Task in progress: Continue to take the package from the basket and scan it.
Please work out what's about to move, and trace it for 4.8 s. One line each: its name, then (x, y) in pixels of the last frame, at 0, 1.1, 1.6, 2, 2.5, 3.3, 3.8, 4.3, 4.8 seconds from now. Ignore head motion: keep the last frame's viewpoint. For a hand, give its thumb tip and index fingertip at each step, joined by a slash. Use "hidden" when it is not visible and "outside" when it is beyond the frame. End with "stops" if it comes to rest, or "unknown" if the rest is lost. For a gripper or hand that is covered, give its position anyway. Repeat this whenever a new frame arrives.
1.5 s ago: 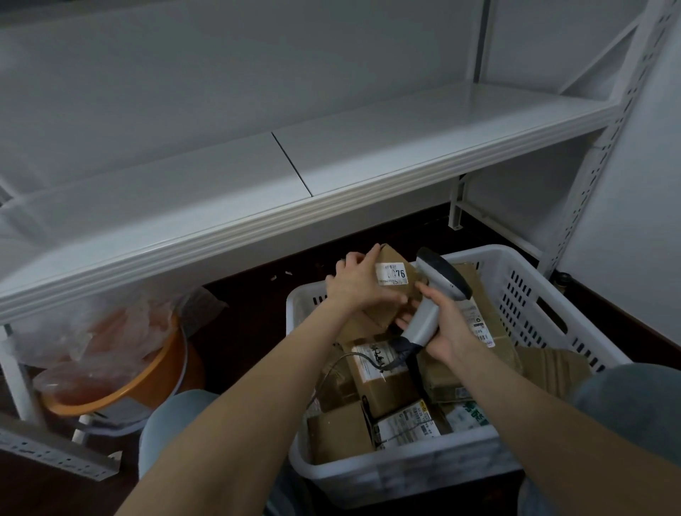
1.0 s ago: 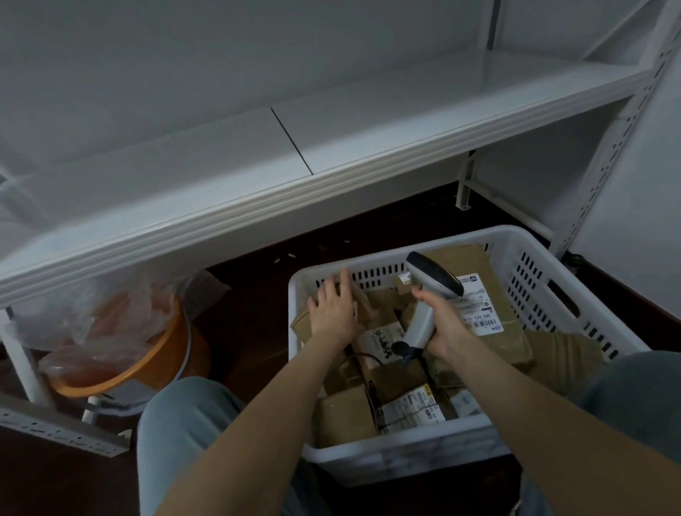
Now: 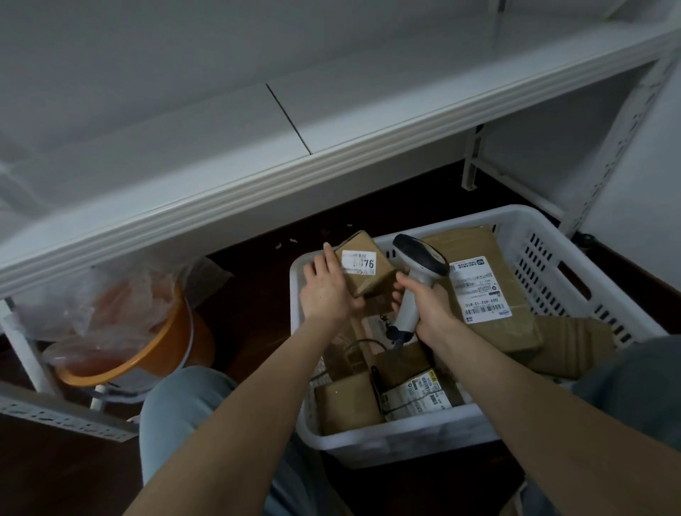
long brown cardboard box with white labels: (360, 266) (395, 274) (396, 275) (394, 274) stops
gray and black barcode scanner: (416, 275) (423, 309) (422, 308) (424, 308) (442, 308) (416, 312) stops
left hand: (362, 295)/(323, 240) (385, 308)/(365, 246) (388, 307)/(366, 246) (387, 306)/(364, 246) (386, 310)/(363, 247) (378, 306)/(362, 247) (377, 306)/(362, 248) (377, 304)/(362, 248) (373, 300)/(362, 248)
right hand: (395, 279)/(396, 280) (400, 318)/(403, 320) (399, 317)/(401, 319) (401, 311)/(403, 316) (410, 312)/(413, 305) (390, 317)/(389, 321) stops

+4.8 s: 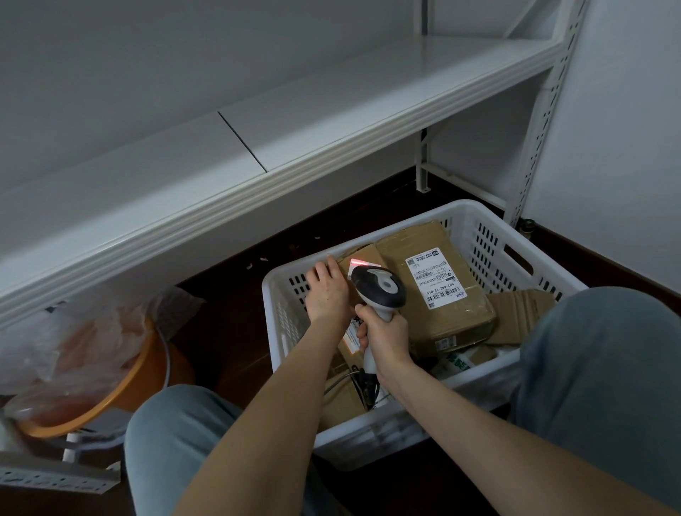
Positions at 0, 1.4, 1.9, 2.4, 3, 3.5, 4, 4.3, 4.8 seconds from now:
long brown cardboard box with white labels: (355, 273) (355, 273) (354, 286) (355, 288) (356, 271) (354, 289) (353, 273) (346, 255) (353, 264)
gray and black barcode scanner: (379, 302) (376, 302) (406, 296) (402, 293) (404, 285) (390, 293) (391, 295) (386, 283) (402, 286)
left hand: (343, 300)/(326, 253) (343, 300)/(326, 253) (338, 286)/(316, 240) (339, 270)/(342, 296) (351, 319)/(324, 269) (327, 293)/(300, 283) (362, 294)/(324, 291) (359, 296)/(308, 270) (362, 304)/(311, 273)
right hand: (355, 310)/(355, 315) (355, 309)/(357, 313) (382, 297)/(384, 300) (381, 296)/(383, 299) (381, 285)/(390, 288) (370, 296)/(377, 297) (370, 297)/(383, 297) (367, 289)/(374, 288) (382, 290)/(387, 294)

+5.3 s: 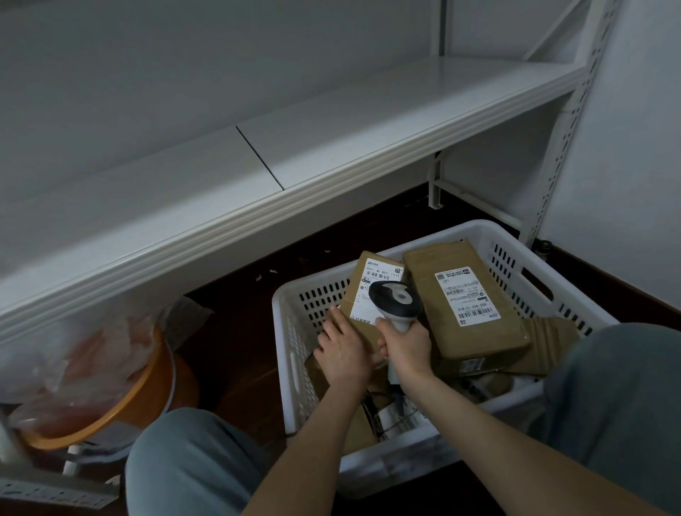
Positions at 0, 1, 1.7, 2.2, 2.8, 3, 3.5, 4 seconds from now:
long brown cardboard box with white labels: (369, 296) (374, 302) (374, 304) (369, 272) (364, 267) (377, 257) (382, 272) (377, 272)
gray and black barcode scanner: (395, 314) (395, 317) (403, 316) (402, 289) (389, 290) (393, 288) (424, 271) (402, 280)
left hand: (383, 343)/(329, 306) (369, 348)/(335, 314) (387, 355)/(334, 313) (392, 320)/(337, 294) (359, 321)/(349, 314) (371, 308)/(345, 293) (364, 289)/(355, 278) (356, 293)/(357, 299)
right hand: (377, 321)/(381, 323) (377, 327)/(376, 332) (382, 321)/(389, 324) (384, 293)/(388, 292) (371, 295)/(381, 290) (375, 297)/(380, 298) (405, 279)/(404, 284) (388, 289)/(389, 299)

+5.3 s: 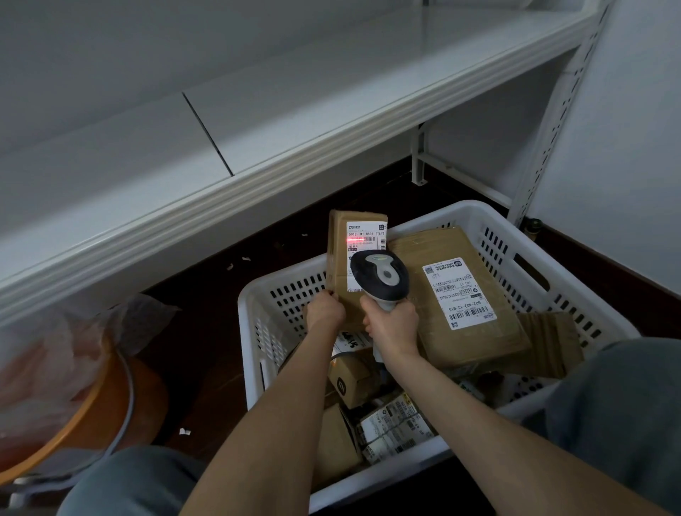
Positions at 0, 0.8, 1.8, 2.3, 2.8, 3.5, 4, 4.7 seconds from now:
long brown cardboard box with white labels: (354, 266) (353, 265) (356, 267) (355, 264) (355, 264) (363, 264) (342, 259) (329, 306)
gray and black barcode scanner: (380, 289) (378, 288) (380, 294) (378, 293) (379, 292) (408, 253) (385, 230) (375, 269)
left hand: (332, 293)/(334, 303) (332, 294)/(334, 302) (332, 294)/(334, 302) (332, 295)/(335, 303) (332, 297)/(333, 302) (359, 232)/(343, 191) (338, 191)/(299, 214) (313, 279)/(305, 292)
right hand: (364, 300)/(364, 310) (362, 297)/(362, 308) (363, 306)/(364, 314) (362, 306)/(363, 317) (363, 305)/(364, 314) (386, 254)/(397, 258) (360, 231)/(367, 236) (349, 277)/(350, 277)

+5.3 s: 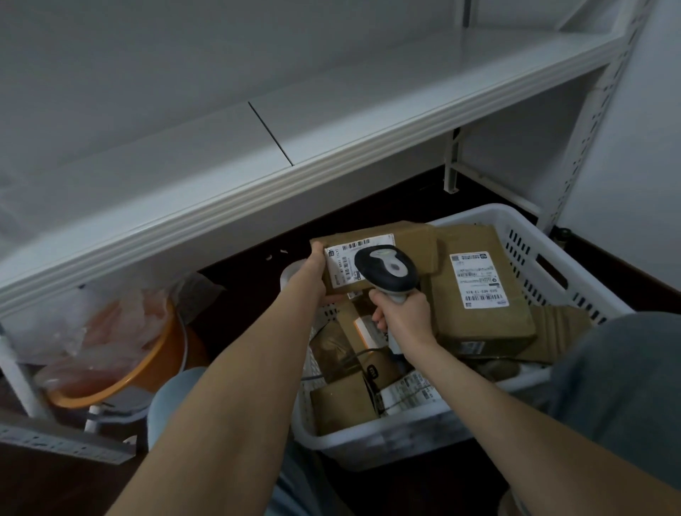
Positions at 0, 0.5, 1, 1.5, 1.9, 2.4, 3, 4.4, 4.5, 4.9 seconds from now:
long brown cardboard box with white labels: (375, 255) (375, 259) (376, 262) (376, 261) (376, 261) (377, 263) (378, 262) (398, 135) (387, 121) (372, 107)
gray and black barcode scanner: (387, 280) (380, 288) (381, 292) (378, 294) (377, 298) (375, 302) (378, 300) (443, 212) (433, 213) (417, 224)
left hand: (328, 239)/(349, 265) (326, 240)/(349, 271) (327, 240)/(349, 271) (324, 242)/(347, 272) (327, 243)/(345, 273) (324, 243)/(344, 273) (326, 241)/(345, 271) (338, 147)/(351, 178) (335, 142)/(355, 172) (341, 165)/(373, 174)
right hand: (372, 295)/(375, 310) (368, 304)/(372, 319) (368, 307)/(372, 317) (365, 312)/(368, 320) (360, 313)/(366, 315) (358, 315)/(363, 316) (358, 312)/(364, 315) (415, 220)/(415, 238) (408, 224)/(409, 241) (390, 233)/(391, 252)

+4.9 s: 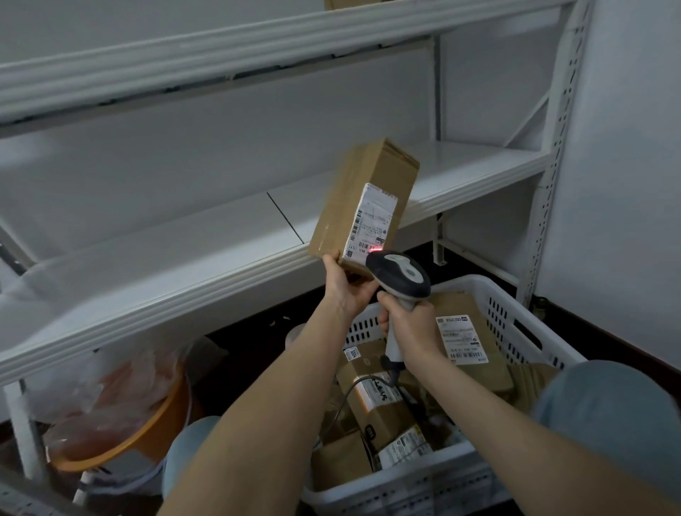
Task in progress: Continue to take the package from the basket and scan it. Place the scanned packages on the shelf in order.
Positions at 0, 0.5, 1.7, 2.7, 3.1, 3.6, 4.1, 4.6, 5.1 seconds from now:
long brown cardboard box with white labels: (364, 206) (359, 208) (347, 211) (345, 204) (370, 181) (381, 90) outside outside outside
gray and black barcode scanner: (398, 288) (391, 295) (379, 301) (372, 298) (400, 237) (425, 135) outside outside (412, 94)
left hand: (342, 245)/(366, 251) (344, 261)/(369, 252) (341, 268)/(357, 264) (337, 261)/(357, 257) (340, 207)/(355, 218) (347, 157)/(341, 155) outside outside (323, 26)/(334, 21)
right hand: (379, 295)/(380, 310) (372, 305)/(372, 317) (361, 311)/(367, 312) (354, 311)/(361, 312) (376, 243)/(383, 248) (394, 136)/(411, 131) outside outside (389, 92)/(392, 108)

